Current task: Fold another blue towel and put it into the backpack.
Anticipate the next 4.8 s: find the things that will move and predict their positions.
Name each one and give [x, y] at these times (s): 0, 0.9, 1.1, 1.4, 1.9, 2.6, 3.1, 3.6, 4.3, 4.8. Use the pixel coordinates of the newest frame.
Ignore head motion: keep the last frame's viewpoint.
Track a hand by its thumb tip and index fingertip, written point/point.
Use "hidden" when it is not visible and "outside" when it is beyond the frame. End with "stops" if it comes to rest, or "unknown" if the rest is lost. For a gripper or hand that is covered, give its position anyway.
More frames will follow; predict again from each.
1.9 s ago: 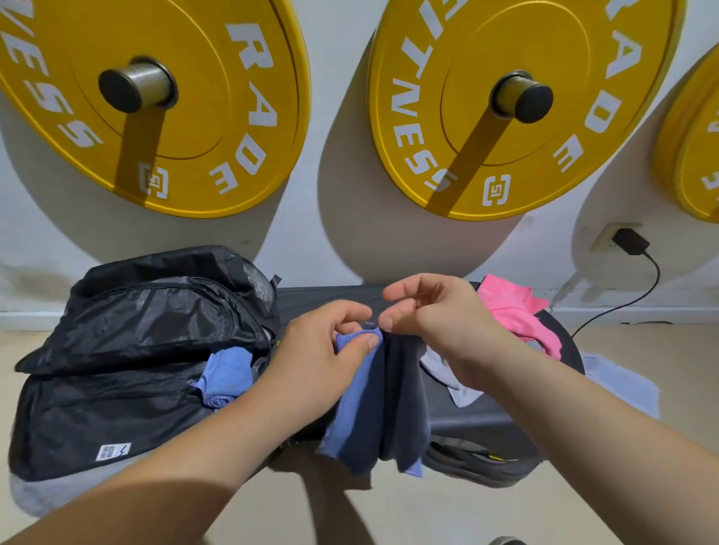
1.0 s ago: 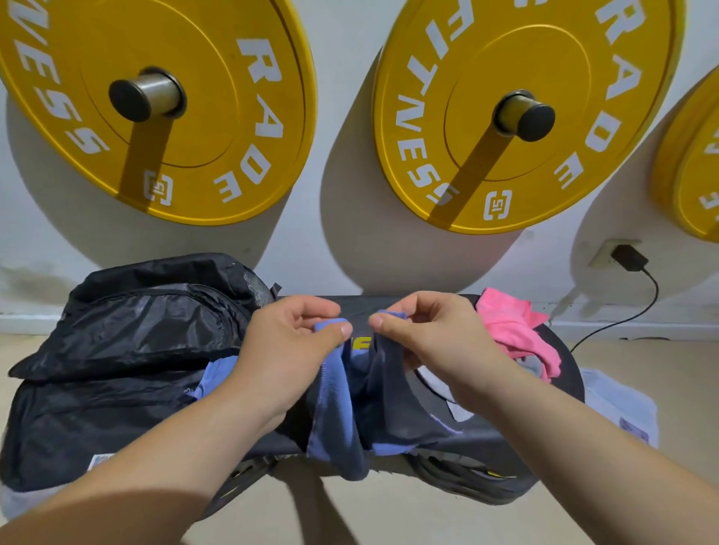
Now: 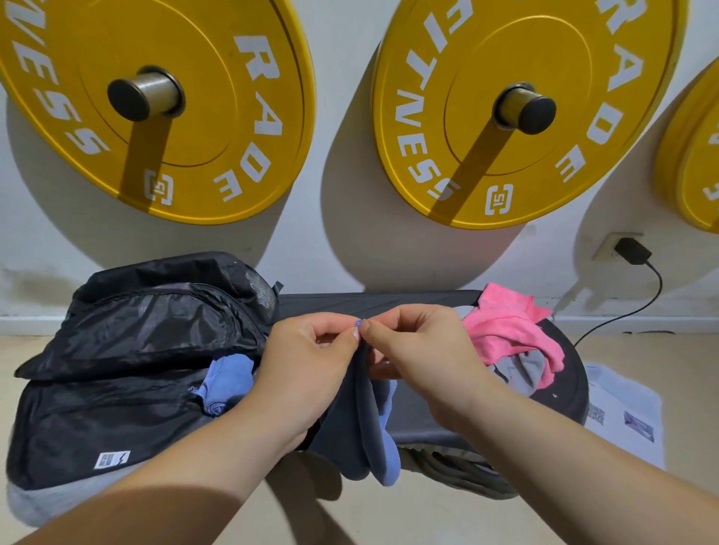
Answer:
blue towel: [362, 416] [353, 383] [342, 373] [349, 376] [330, 387] [332, 365] [355, 388] [352, 383] [361, 375] [380, 367]
left hand: [357, 328]/[370, 326] [324, 292]/[325, 290] [300, 282]/[301, 281] [311, 288]/[311, 288] [317, 299]/[318, 295] [272, 267]/[285, 256] [309, 300]/[328, 294] [285, 298]/[297, 293] [253, 276]/[264, 270] [265, 287]/[278, 278]
right hand: [367, 328]/[365, 343] [378, 356]/[390, 348] [422, 364]/[410, 360] [438, 348]/[429, 343] [345, 360]/[341, 332] [376, 363]/[405, 409] [424, 385]/[449, 388] [487, 345]/[488, 335] [500, 313]/[516, 324] [516, 297]/[513, 284]

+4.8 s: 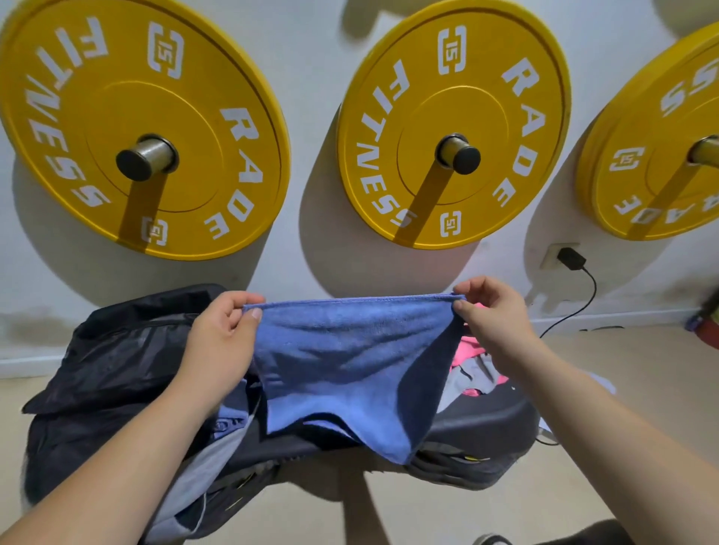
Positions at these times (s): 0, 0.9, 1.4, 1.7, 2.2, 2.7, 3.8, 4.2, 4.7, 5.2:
blue towel: [354, 369] [352, 381] [344, 396] [337, 413] [327, 400] [324, 377] [333, 287] [337, 379] stops
left hand: [257, 311]/[267, 303] [284, 322]/[284, 330] [330, 334]/[337, 330] [333, 342]/[348, 336] [328, 341]/[325, 338] [295, 313]/[292, 309] [302, 326]/[307, 314] [296, 416]/[298, 423] [332, 453]/[338, 445] [316, 438]/[332, 435]
right hand: [459, 305]/[455, 295] [416, 320]/[416, 322] [344, 326]/[349, 331] [336, 336]/[341, 342] [359, 334]/[350, 327] [360, 337]/[359, 342] [377, 310]/[375, 305] [391, 413]/[381, 409] [385, 428]/[391, 425] [373, 434]/[373, 425]

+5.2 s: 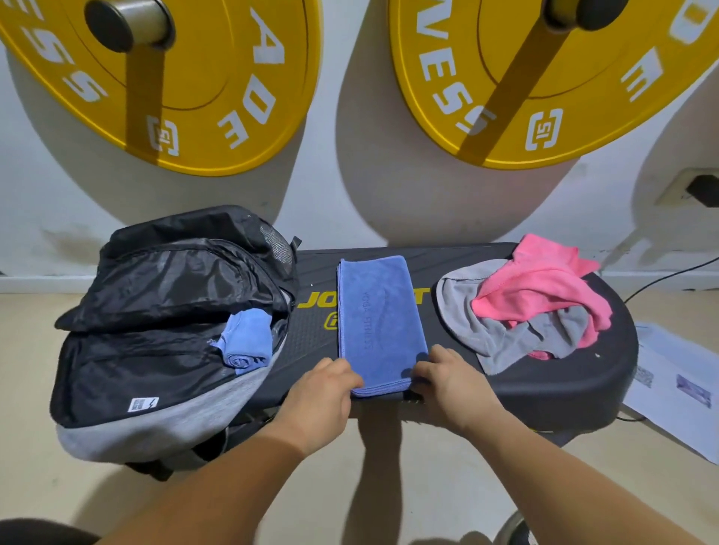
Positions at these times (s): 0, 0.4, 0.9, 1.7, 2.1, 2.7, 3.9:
left hand: [344, 389]/[363, 386] [344, 376]/[349, 373] [353, 412]/[355, 409] [348, 368]/[354, 365] [346, 359]/[348, 366] [359, 365]/[356, 367] [359, 358]/[356, 363]
right hand: [412, 391]/[412, 381] [425, 370]/[422, 376] [425, 380]/[426, 374] [411, 366]/[416, 369] [409, 385]/[413, 379] [411, 350]/[410, 349] [404, 348]/[416, 352]

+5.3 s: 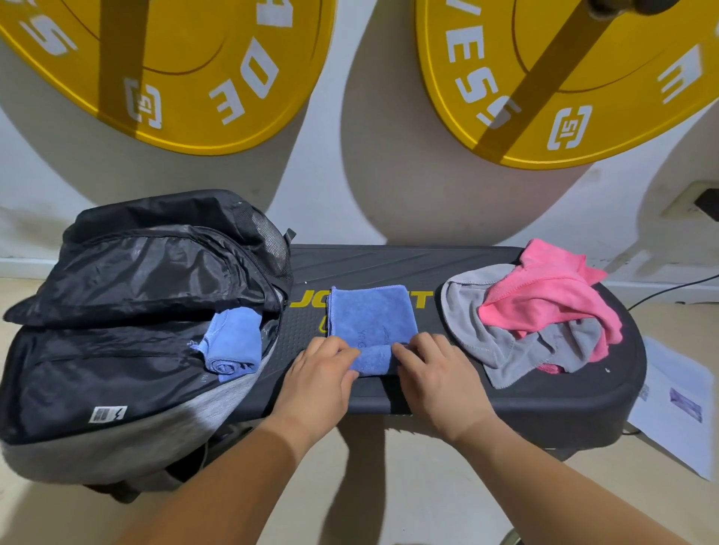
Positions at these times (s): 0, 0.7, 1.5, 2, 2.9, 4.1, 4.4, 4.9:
blue towel: [372, 328] [365, 345] [362, 345] [363, 350] [363, 351] [188, 310] [160, 334] [125, 354]
left hand: [353, 371]/[357, 356] [341, 358]/[332, 367] [341, 365]/[340, 346] [347, 377]/[342, 362] [348, 358]/[346, 356] [197, 323]/[209, 278] [157, 352]/[129, 361] [116, 372]/[91, 389]
right hand: [409, 373]/[402, 355] [393, 346]/[406, 344] [396, 355]/[397, 336] [393, 330]/[405, 329] [376, 316]/[396, 323] [200, 234]/[239, 243] [226, 299]/[224, 287] [223, 289]/[222, 281]

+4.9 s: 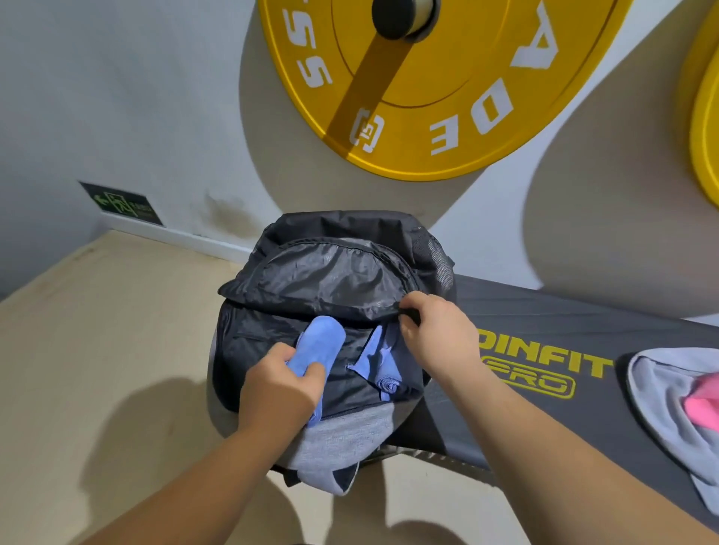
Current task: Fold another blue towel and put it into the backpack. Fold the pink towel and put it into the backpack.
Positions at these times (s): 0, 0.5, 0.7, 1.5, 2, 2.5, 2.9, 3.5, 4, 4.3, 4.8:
blue towel: [317, 354] [365, 341] [361, 350] [354, 358] stops
pink towel: [704, 402] [704, 402] [704, 402] [704, 402] outside outside [694, 365] [637, 356] [562, 387] [585, 416] [549, 373]
left hand: [306, 367]/[290, 379] [369, 336]/[356, 352] [366, 353]/[351, 365] [548, 374]/[538, 379] [669, 433]/[656, 422] [652, 414]/[654, 399] [697, 375]/[677, 315] [668, 277]/[709, 287] [571, 304]/[572, 279] [711, 399]/outside outside
right hand: [404, 312]/[401, 303] [405, 307]/[402, 301] [400, 320]/[398, 312] [552, 380]/[566, 388] outside outside outside outside outside [711, 373]/outside outside

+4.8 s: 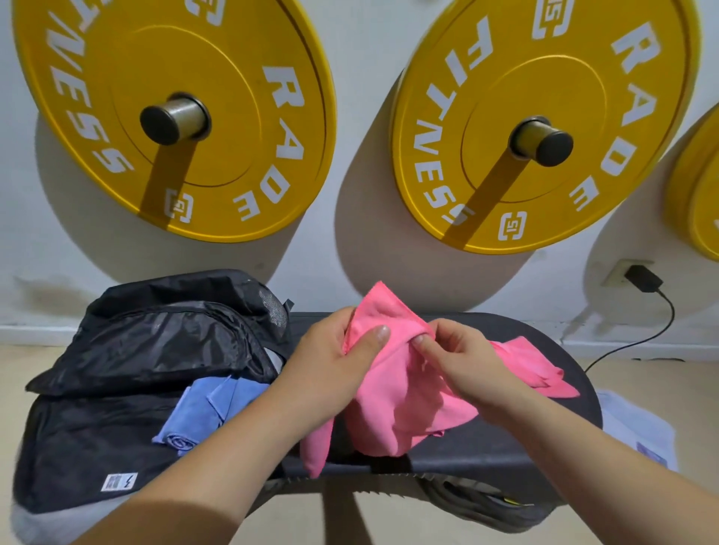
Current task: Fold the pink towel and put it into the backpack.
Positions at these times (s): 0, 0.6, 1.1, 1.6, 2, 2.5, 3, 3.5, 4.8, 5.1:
pink towel: [388, 376] [386, 401] [387, 378] [428, 370] [396, 428] [362, 444] [393, 425] [387, 389] [368, 388] [370, 388]
left hand: [382, 327]/[384, 333] [389, 350]/[387, 313] [355, 301]/[354, 302] [378, 332]/[384, 327] [331, 347]/[340, 351] [350, 316]/[368, 310] [378, 359]/[388, 350] [354, 316]/[349, 307] [330, 321]/[324, 326] [315, 311]/[310, 321]
right hand: [416, 337]/[420, 357] [394, 331]/[389, 348] [455, 373]/[459, 382] [481, 316]/[474, 318] [433, 366]/[440, 374] [371, 374]/[390, 394] [387, 320]/[397, 351] [430, 363]/[425, 354] [405, 343]/[409, 358] [415, 310]/[414, 334]

